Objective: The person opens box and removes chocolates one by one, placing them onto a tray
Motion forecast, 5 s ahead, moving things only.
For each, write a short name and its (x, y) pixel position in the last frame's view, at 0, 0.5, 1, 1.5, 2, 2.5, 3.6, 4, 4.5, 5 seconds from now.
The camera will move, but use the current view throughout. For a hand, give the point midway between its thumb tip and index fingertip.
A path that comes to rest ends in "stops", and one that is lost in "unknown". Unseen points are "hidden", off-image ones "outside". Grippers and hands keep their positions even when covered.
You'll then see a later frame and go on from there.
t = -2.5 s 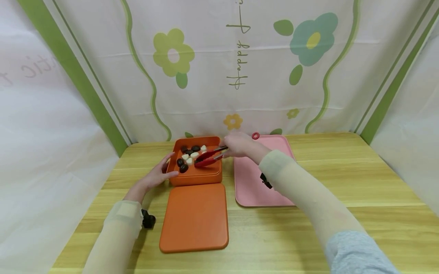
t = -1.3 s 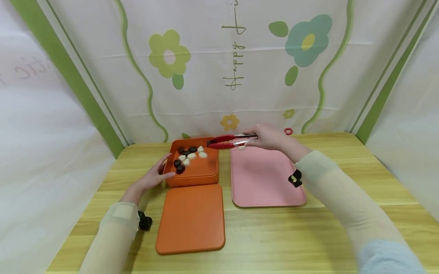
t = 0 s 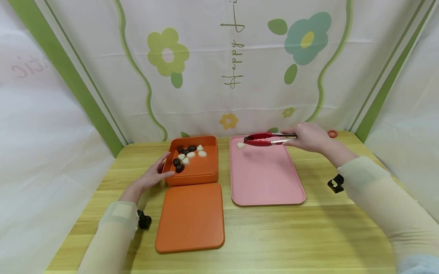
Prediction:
red-tipped metal tongs: (281, 139) (287, 141) (285, 143) (284, 143) (286, 142) (282, 135) (239, 144) (229, 145) (216, 152) (206, 157)
square dark chocolate: (246, 140) (254, 142) stops
right hand: (284, 140) (288, 142) (287, 143) (285, 143) (287, 142) (282, 136) (240, 145) (230, 146) (216, 154) (205, 158)

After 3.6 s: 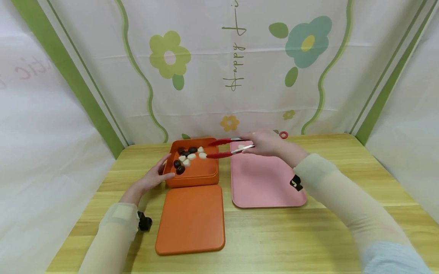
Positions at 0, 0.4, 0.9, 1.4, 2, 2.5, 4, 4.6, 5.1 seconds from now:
red-tipped metal tongs: (240, 145) (230, 146) (217, 153) (207, 159) (206, 160) (205, 162) (235, 146) (250, 145) (265, 148)
oval dark chocolate: (180, 170) (180, 170) (180, 170) (180, 170) (180, 170) (180, 169) (204, 150) (216, 148) (229, 151)
right hand: (241, 147) (231, 148) (217, 155) (206, 160) (205, 162) (204, 163) (238, 148) (253, 148) (268, 150)

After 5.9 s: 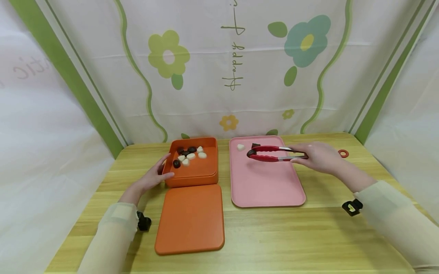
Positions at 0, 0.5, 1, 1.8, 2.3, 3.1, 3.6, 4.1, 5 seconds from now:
red-tipped metal tongs: (287, 154) (300, 150) (306, 147) (304, 147) (303, 146) (292, 140) (278, 140) (261, 140) (231, 147)
oval dark chocolate: (252, 153) (265, 148) (272, 145) stops
right hand: (291, 155) (303, 152) (308, 149) (305, 147) (304, 147) (294, 142) (281, 141) (262, 142) (232, 149)

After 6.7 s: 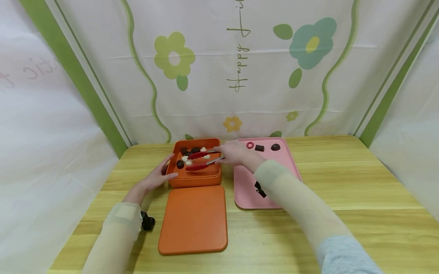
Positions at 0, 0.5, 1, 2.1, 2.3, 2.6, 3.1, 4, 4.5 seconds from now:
red-tipped metal tongs: (214, 157) (213, 157) (212, 159) (224, 153) (229, 152) (237, 150) (251, 149) (280, 156) (279, 161)
small white chocolate: (189, 163) (189, 163) (188, 165) (195, 158) (198, 156) (204, 154) (217, 152) (245, 157) (247, 161)
right hand: (214, 158) (213, 158) (211, 160) (224, 154) (229, 153) (237, 152) (252, 150) (283, 159) (281, 163)

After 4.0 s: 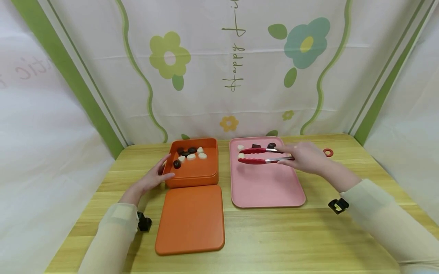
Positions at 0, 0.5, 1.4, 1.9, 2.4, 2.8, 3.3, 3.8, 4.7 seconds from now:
red-tipped metal tongs: (276, 155) (275, 159) (274, 159) (274, 158) (275, 155) (270, 152) (259, 146) (244, 144) (222, 149)
right hand: (278, 158) (277, 162) (274, 160) (275, 160) (278, 157) (273, 154) (260, 148) (247, 145) (221, 150)

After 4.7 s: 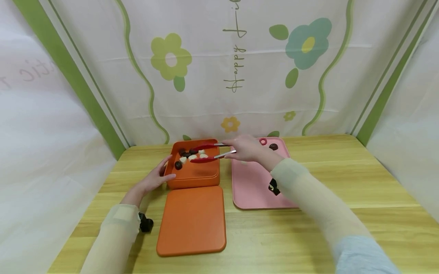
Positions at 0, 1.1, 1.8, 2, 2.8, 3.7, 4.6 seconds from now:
red-tipped metal tongs: (223, 150) (201, 158) (201, 160) (201, 161) (208, 157) (226, 152) (255, 152)
round dark chocolate: (178, 165) (178, 165) (178, 165) (177, 167) (182, 163) (195, 156) (222, 153)
right hand: (223, 151) (200, 159) (199, 163) (198, 162) (206, 158) (227, 153) (259, 154)

